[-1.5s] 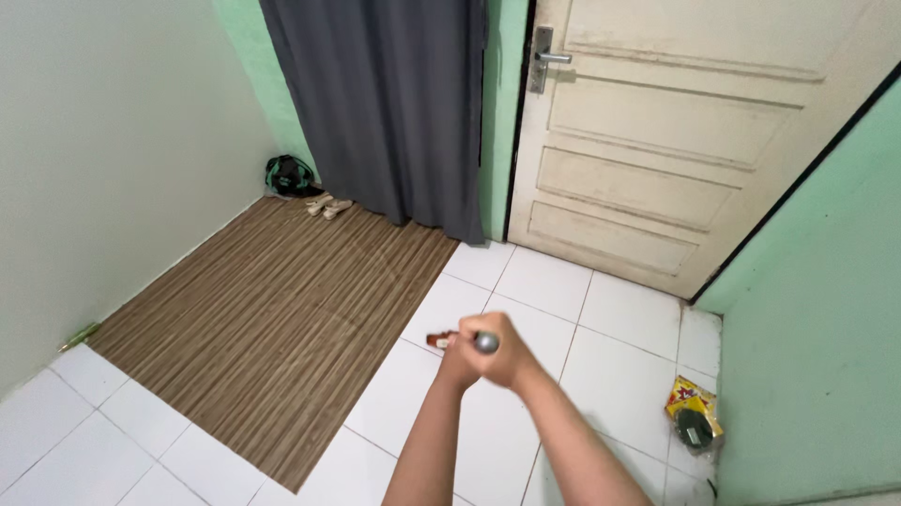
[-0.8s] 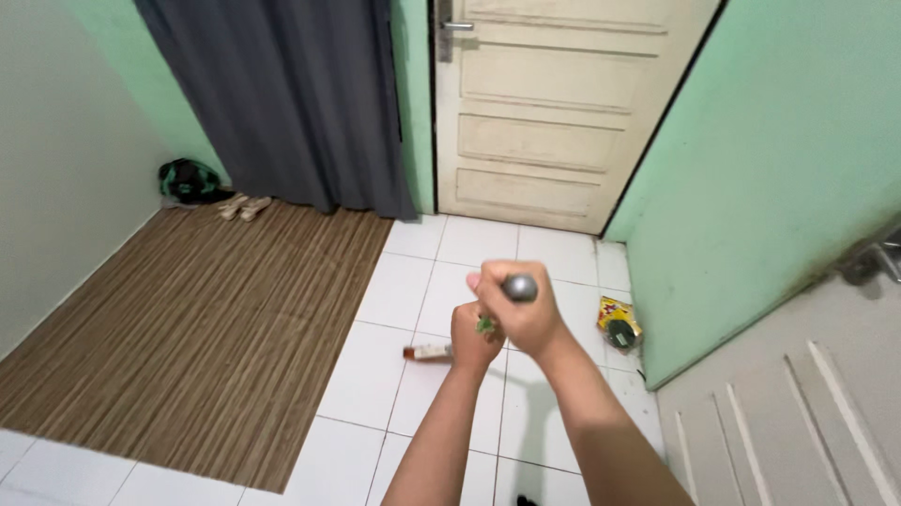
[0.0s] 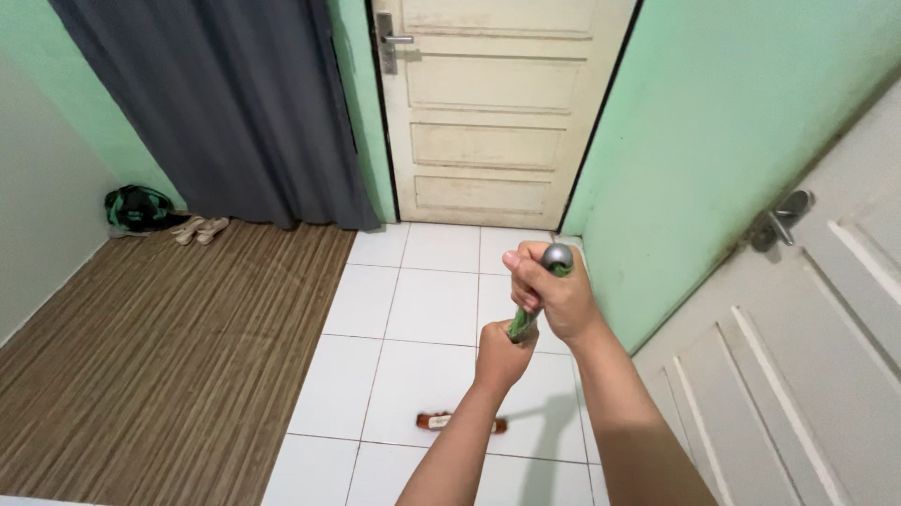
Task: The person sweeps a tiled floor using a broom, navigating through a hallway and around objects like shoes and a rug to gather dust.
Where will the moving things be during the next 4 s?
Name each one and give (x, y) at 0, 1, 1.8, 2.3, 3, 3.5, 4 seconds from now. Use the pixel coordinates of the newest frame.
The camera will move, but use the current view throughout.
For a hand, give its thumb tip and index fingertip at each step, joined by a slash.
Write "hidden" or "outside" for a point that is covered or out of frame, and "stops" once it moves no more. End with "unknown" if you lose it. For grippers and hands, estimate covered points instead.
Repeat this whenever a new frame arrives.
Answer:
broom with grey and green handle: (520, 327) (566, 340) (563, 388) (593, 415) (626, 444) outside outside
left hand: (534, 326)/(523, 347) (577, 341)/(570, 343) (581, 391)/(581, 392) (604, 410)/(595, 418) (647, 465)/(649, 452) outside (656, 498)/(647, 481)
right hand: (508, 257)/(533, 291) (552, 291)/(587, 318) (576, 380)/(597, 408) (597, 360)/(625, 406) (635, 453)/(647, 482) (766, 468)/outside outside

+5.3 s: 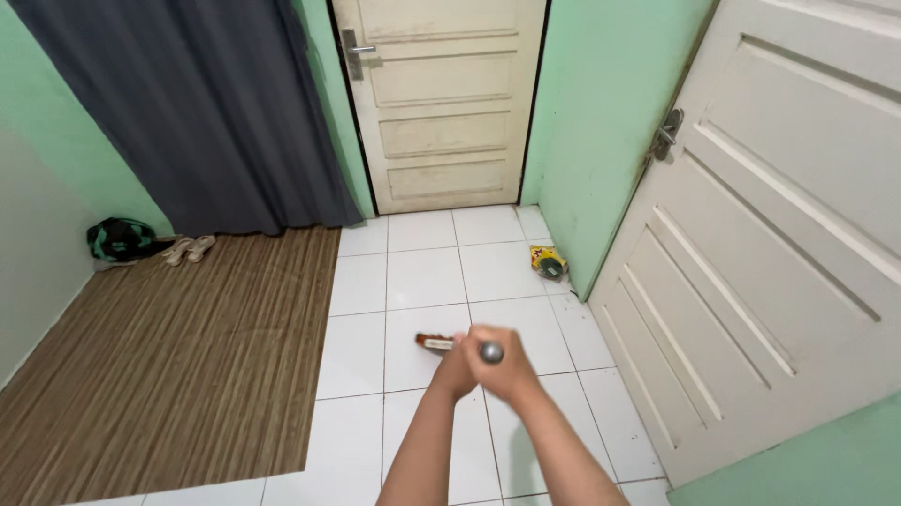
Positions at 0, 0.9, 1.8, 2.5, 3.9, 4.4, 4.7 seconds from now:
broom with grey and green handle: (462, 347) (364, 347) (323, 324) (260, 360) (200, 398) (105, 369) (87, 400)
left hand: (488, 350)/(489, 346) (399, 359)/(400, 343) (364, 321)/(352, 347) (294, 363)/(299, 356) (240, 382)/(242, 385) (172, 346)/(178, 356) (156, 399)/(159, 394)
right hand: (464, 334)/(479, 354) (329, 308)/(347, 336) (262, 252)/(289, 286) (229, 362)/(253, 377) (138, 370)/(180, 382) outside/(39, 349) (5, 428)/(35, 435)

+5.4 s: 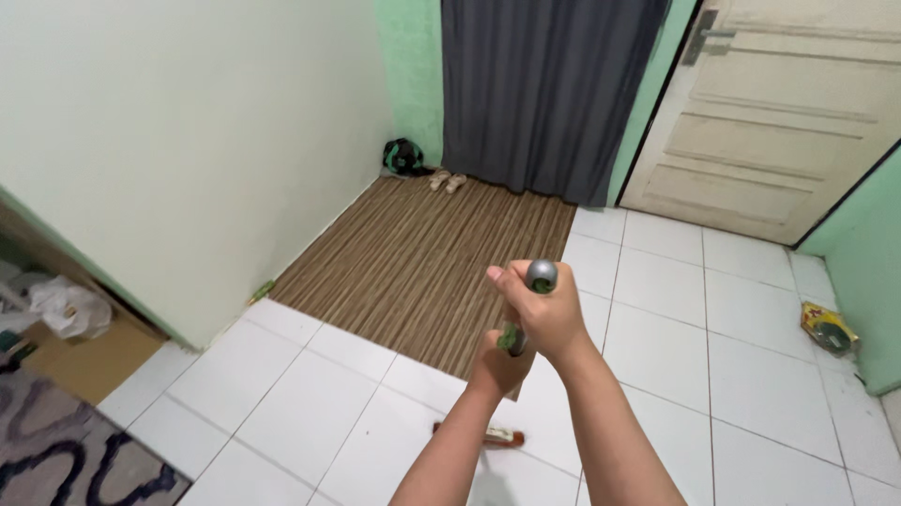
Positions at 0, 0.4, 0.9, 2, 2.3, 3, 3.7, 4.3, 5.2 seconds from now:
broom with grey and green handle: (511, 340) (514, 258) (540, 179) (548, 92) (568, 80) (596, 71) (548, 70) (530, 32) (488, 65)
left hand: (534, 332)/(531, 346) (537, 269)/(536, 272) (554, 197)/(545, 204) (564, 111)/(563, 119) (587, 99)/(583, 104) (604, 82)/(606, 85) (560, 96)/(560, 98) (544, 45)/(540, 56) (497, 82)/(500, 84)
right hand: (491, 273)/(523, 311) (512, 241)/(532, 262) (534, 117)/(554, 136) (547, 37)/(551, 53) (572, 29)/(575, 44) (595, 31)/(600, 38) (548, 45)/(551, 54) outside/(533, 0) (482, 48)/(485, 54)

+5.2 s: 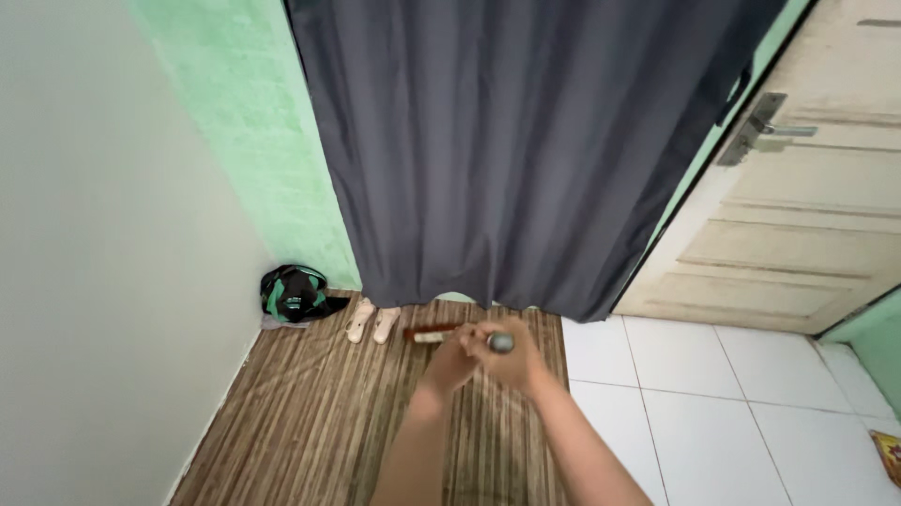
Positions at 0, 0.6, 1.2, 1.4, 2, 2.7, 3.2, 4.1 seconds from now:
broom with grey and green handle: (467, 336) (534, 389) (488, 423) (493, 408) (285, 390) (223, 351) (206, 342) (143, 494)
left hand: (485, 344)/(486, 336) (557, 374)/(552, 371) (508, 404)/(503, 395) (513, 395)/(499, 382) (340, 387)/(344, 388) (273, 344)/(275, 348) (253, 361)/(254, 355) (211, 446)/(210, 441)
right hand: (462, 342)/(471, 355) (523, 341)/(550, 385) (483, 416)/(505, 445) (460, 367)/(496, 399) (249, 412)/(261, 435) (133, 313)/(167, 343) (138, 364)/(156, 366) (8, 505)/outside

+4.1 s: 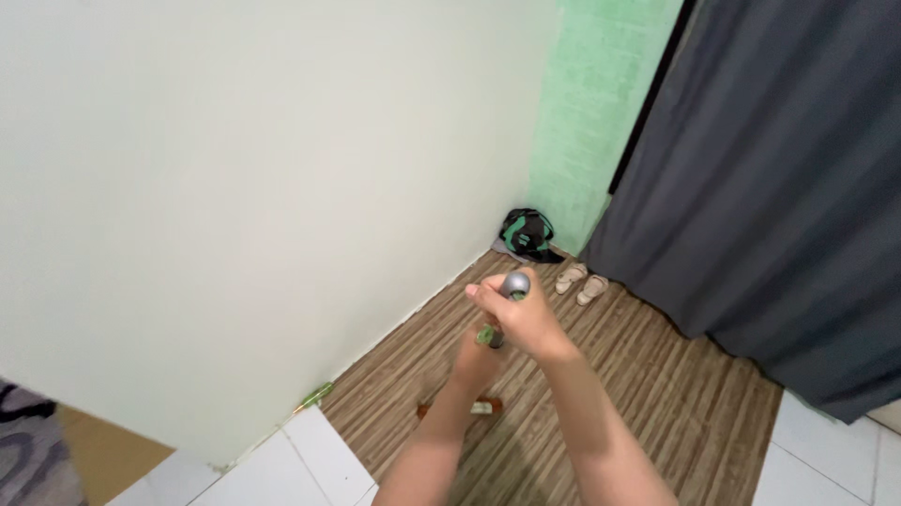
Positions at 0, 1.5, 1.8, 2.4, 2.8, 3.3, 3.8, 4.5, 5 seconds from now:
broom with grey and green handle: (489, 336) (397, 468) outside outside outside outside outside outside outside
left hand: (513, 335)/(508, 331) (430, 442)/(431, 446) outside outside outside outside outside outside outside
right hand: (469, 287)/(500, 318) (356, 438)/(382, 479) outside outside outside outside outside outside unknown

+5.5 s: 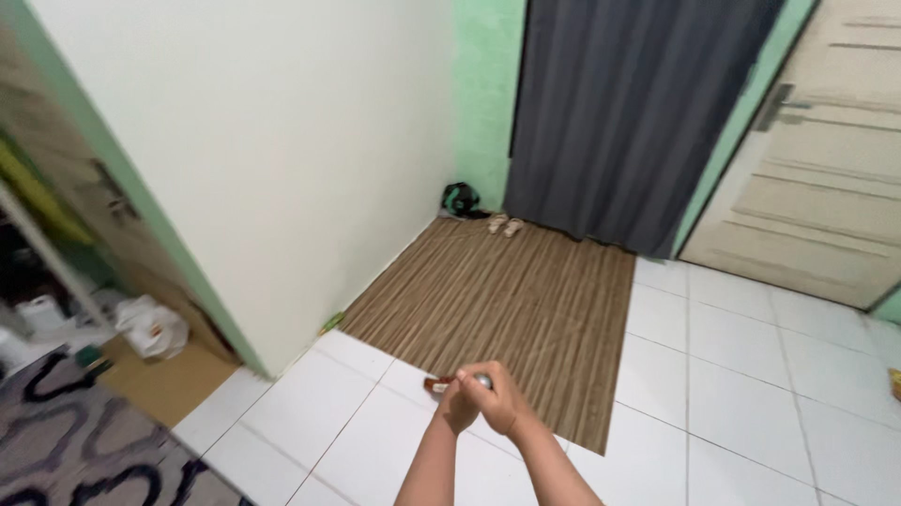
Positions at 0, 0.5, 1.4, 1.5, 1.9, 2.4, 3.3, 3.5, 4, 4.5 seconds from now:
broom with grey and green handle: (460, 384) (419, 379) (373, 337) (369, 327) (299, 338) (230, 348) (113, 271) (116, 272) (98, 233) (61, 298)
left hand: (486, 375)/(490, 374) (440, 362)/(440, 356) (397, 335)/(386, 348) (393, 325)/(387, 350) (326, 331)/(327, 328) (270, 342)/(272, 337) (162, 270)/(160, 275) (154, 283)/(143, 270) (139, 240)/(141, 252) (114, 296)/(119, 293)
right hand: (459, 375)/(468, 396) (381, 331)/(408, 366) (337, 285)/(365, 306) (327, 271)/(357, 290) (260, 297)/(290, 312) (209, 334)/(227, 334) (89, 243)/(120, 248) (100, 245)/(120, 253) (12, 175)/(39, 191) (12, 263)/(35, 271)

